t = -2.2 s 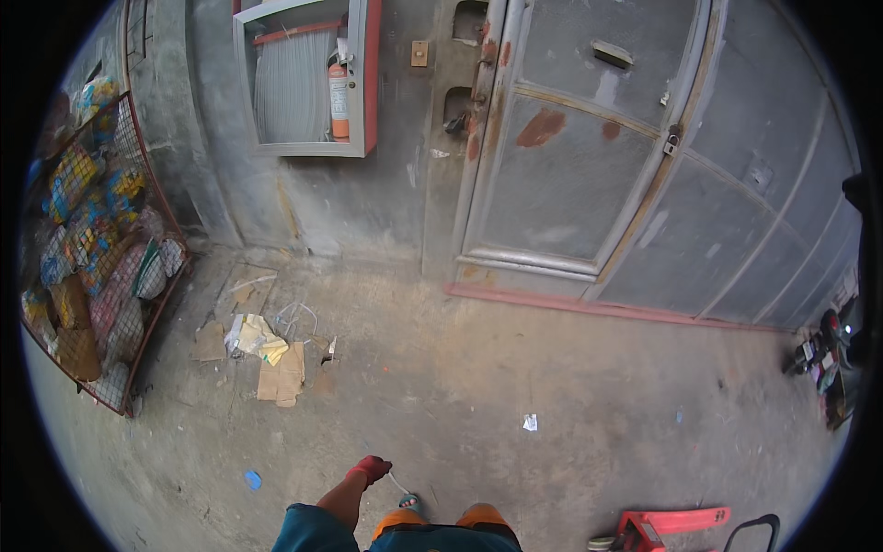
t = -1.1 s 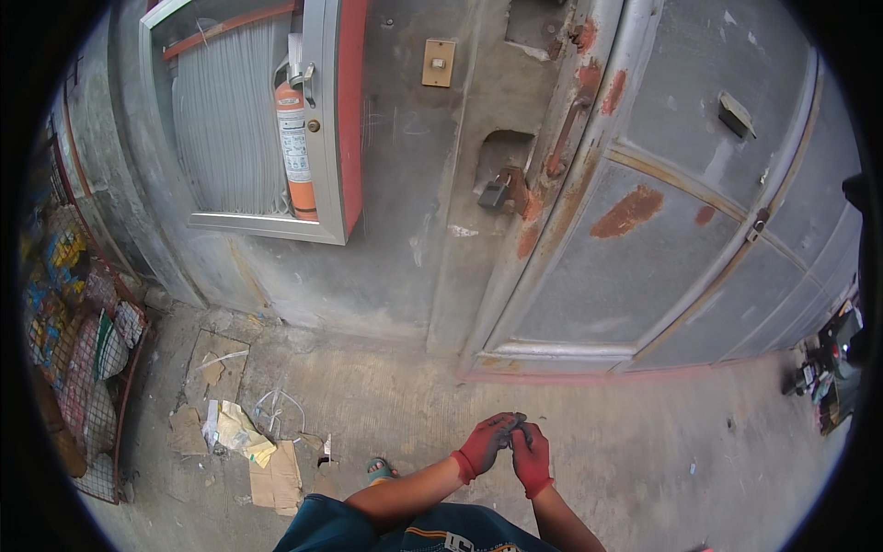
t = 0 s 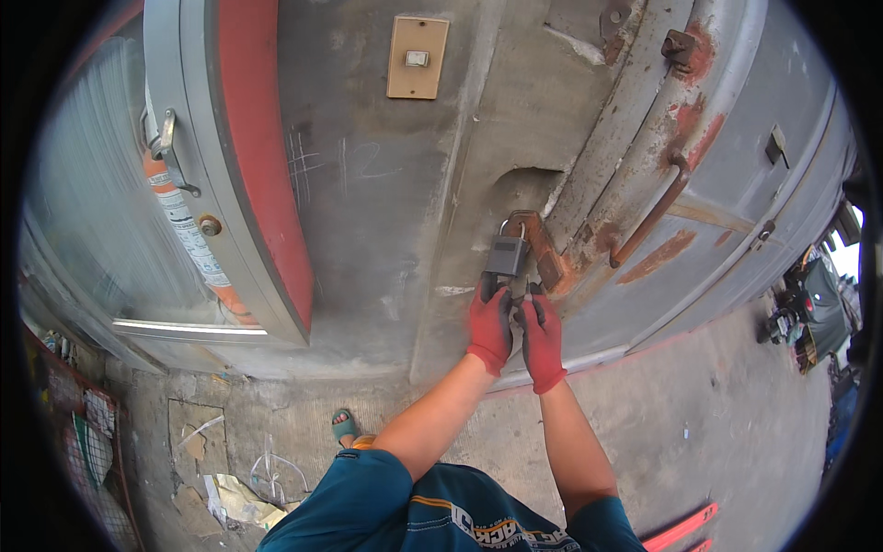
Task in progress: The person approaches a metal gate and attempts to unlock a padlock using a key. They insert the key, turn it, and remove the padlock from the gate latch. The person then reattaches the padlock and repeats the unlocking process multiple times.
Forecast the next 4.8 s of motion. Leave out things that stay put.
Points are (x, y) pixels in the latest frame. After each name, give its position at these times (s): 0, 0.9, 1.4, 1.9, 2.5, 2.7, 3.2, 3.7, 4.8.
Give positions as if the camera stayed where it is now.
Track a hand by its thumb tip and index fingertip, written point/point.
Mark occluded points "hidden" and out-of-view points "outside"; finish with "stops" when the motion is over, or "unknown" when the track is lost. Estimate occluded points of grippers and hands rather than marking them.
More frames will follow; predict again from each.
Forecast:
dark gray padlock: (508, 255) (502, 230) (504, 230) (502, 234) (503, 234) (502, 234) (502, 236) (498, 239) (497, 243)
bunch of keys with blue tag: (528, 293) (523, 261) (525, 263) (522, 263) (519, 268) (519, 269) (518, 272) (513, 277) (519, 280)
left hand: (502, 289)/(500, 273) (514, 273)/(496, 246) (515, 262)/(480, 228) (505, 260)/(476, 238) (493, 254)/(482, 246) (496, 259)/(486, 254) (490, 260)/(485, 253) (498, 264)/(482, 254) (507, 263)/(480, 256)
right hand: (527, 304)/(521, 299) (538, 246)/(516, 241) (527, 248)/(511, 244) (538, 244)/(511, 237) (536, 248)/(508, 242) (536, 251)/(512, 246) (533, 253)/(516, 253) stops

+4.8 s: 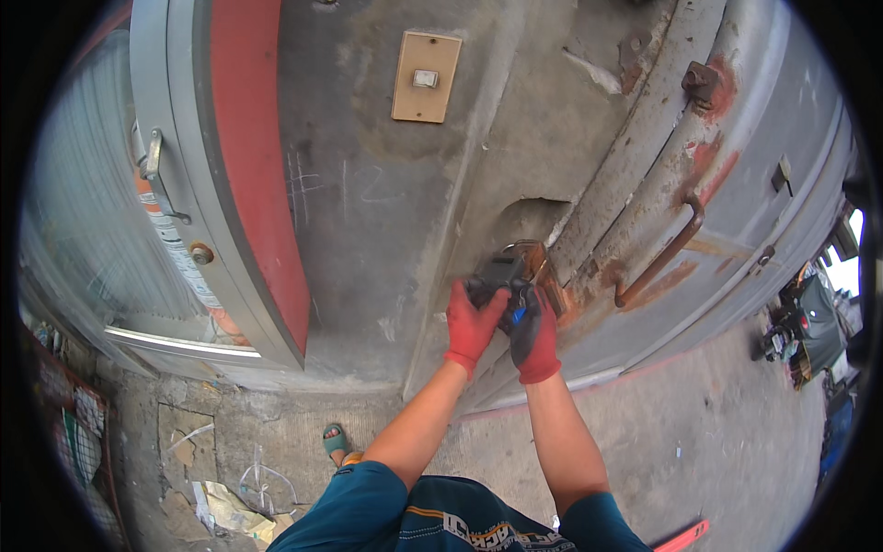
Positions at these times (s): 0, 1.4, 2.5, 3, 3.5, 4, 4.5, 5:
dark gray padlock: (498, 272) (502, 265) (507, 263) (505, 270) (509, 256) (535, 252) (541, 266) (537, 266)
bunch of keys with blue tag: (519, 310) (522, 315) (531, 307) (517, 313) (481, 387) (478, 418) (492, 433) (499, 410)
left hand: (508, 293)/(480, 285) (507, 289)/(484, 272) (507, 290)/(483, 267) (496, 291)/(484, 262) (503, 265)/(502, 231) (531, 269)/(507, 240) (536, 269)/(537, 267) (520, 260)/(539, 264)
right hand: (533, 288)/(517, 283) (536, 292)/(518, 288) (537, 310)/(525, 314) (528, 300)/(523, 291) (480, 391)/(472, 385) (479, 420)/(471, 417) (489, 437)/(484, 434) (491, 405)/(491, 401)

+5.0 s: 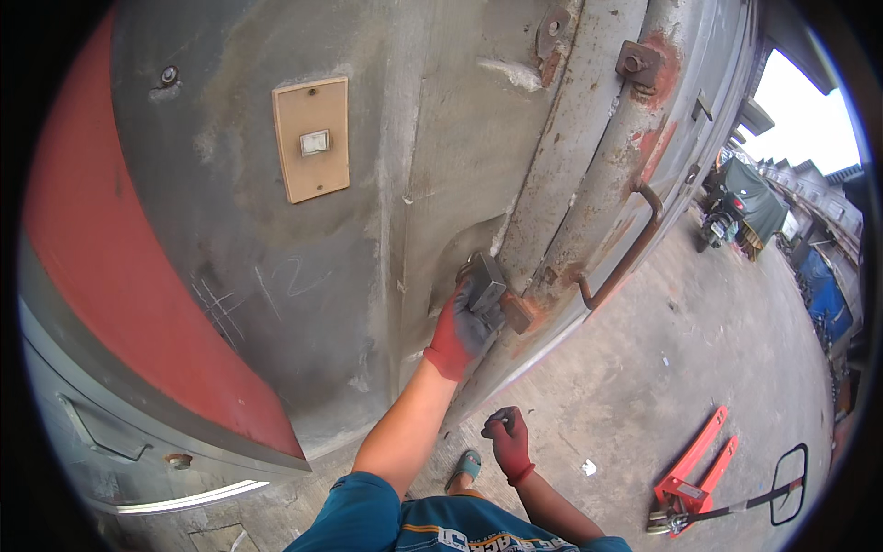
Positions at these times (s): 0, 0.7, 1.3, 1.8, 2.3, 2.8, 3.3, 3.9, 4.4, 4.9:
bunch of keys with blue tag: (501, 420) (494, 306) (492, 315) (489, 318) (479, 323) (479, 321) (482, 329) (495, 332) (483, 338) (485, 340)
right hand: (492, 419)/(489, 414) (492, 308)/(501, 296) (491, 317)/(502, 301) (488, 322)/(496, 305) (486, 333)/(488, 309) (483, 332)/(488, 310) (481, 321)/(492, 306) (493, 318)/(502, 298) (485, 322)/(491, 308) (484, 323)/(493, 305)

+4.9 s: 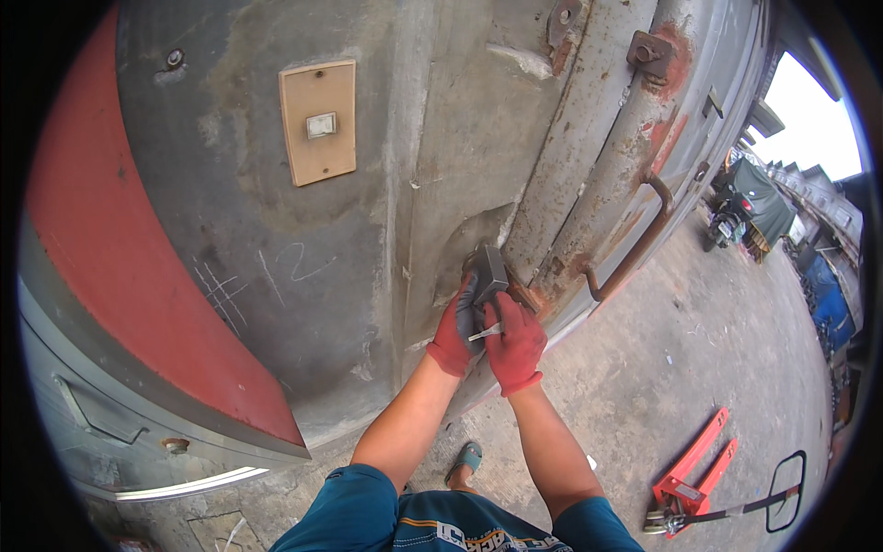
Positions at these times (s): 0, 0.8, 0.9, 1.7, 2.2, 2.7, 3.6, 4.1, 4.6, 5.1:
bunch of keys with blue tag: (490, 330) (501, 321) (501, 322) (495, 332) (499, 327) (493, 327) (496, 329) (509, 305) (494, 367) (489, 415)
right hand: (489, 312)/(499, 295) (499, 301)/(511, 291) (497, 303)/(509, 291) (498, 307)/(506, 297) (498, 303)/(508, 291) (498, 305)/(503, 295) (502, 305)/(508, 291) (507, 311)/(514, 305) (485, 360)/(485, 366) (490, 407)/(481, 415)

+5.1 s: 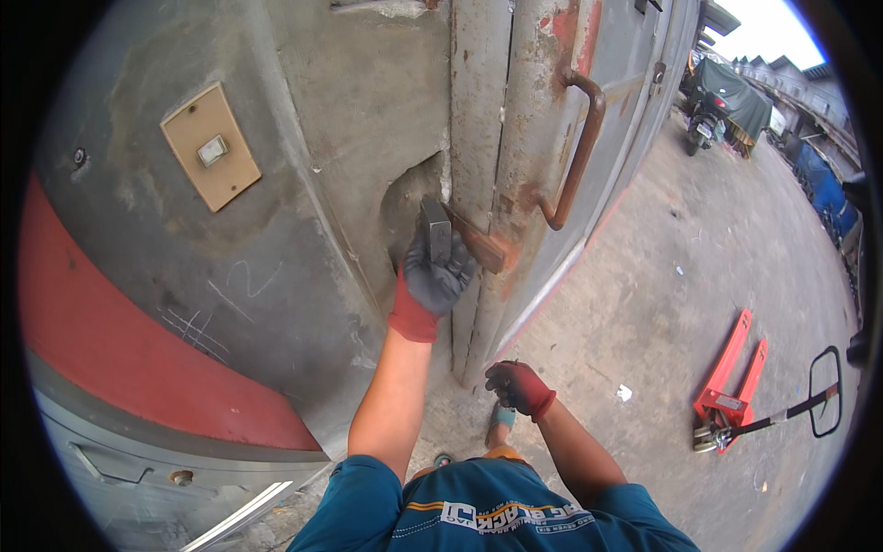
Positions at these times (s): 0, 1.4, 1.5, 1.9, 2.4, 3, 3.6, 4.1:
dark gray padlock: (436, 228) (436, 230) (440, 230) (438, 231) (440, 231) (437, 233) (427, 238) (425, 256)
bunch of keys with blue tag: (497, 373) (521, 376) (518, 355) (466, 270) (467, 270) (501, 311) (512, 328) (518, 336)
left hand: (420, 229)/(438, 227) (416, 234)/(437, 229) (419, 236)/(443, 230) (417, 240)/(443, 232) (419, 242)/(446, 230) (417, 241)/(444, 232) (418, 248)/(446, 237) (413, 254)/(449, 241)
right hand: (495, 365)/(489, 374) (515, 385)/(522, 371) (509, 364)/(515, 351) (468, 281)/(480, 272) (467, 281)/(479, 276) (510, 283)/(498, 284) (528, 303)/(517, 304) (533, 314)/(521, 312)

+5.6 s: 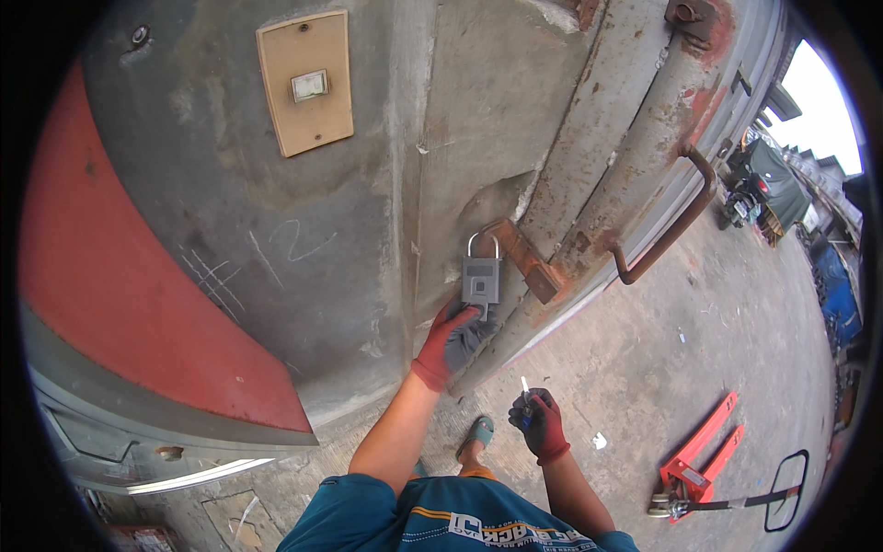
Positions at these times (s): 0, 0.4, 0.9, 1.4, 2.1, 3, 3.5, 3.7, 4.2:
dark gray padlock: (480, 279) (484, 280) (484, 277) (489, 275) (456, 275) (473, 268) (470, 266) (472, 260) (468, 266)
bunch of keys with blue tag: (526, 397) (519, 389) (513, 409) (507, 408) (509, 412) (510, 402) (512, 404) (512, 404) (521, 356)
left hand: (472, 309)/(480, 290) (479, 307)/(484, 287) (480, 274)/(487, 274) (462, 275)/(482, 276) (435, 272)/(467, 274) (445, 276)/(475, 280) (444, 265)/(466, 260) (443, 263)/(464, 254) (442, 264)/(469, 265)
right hand: (533, 394)/(528, 395) (524, 388)/(518, 388) (516, 404)/(511, 404) (513, 404)/(509, 404) (511, 408)/(505, 409) (518, 400)/(511, 401) (522, 402)/(513, 401) (523, 398)/(513, 394) (521, 364)/(514, 357)

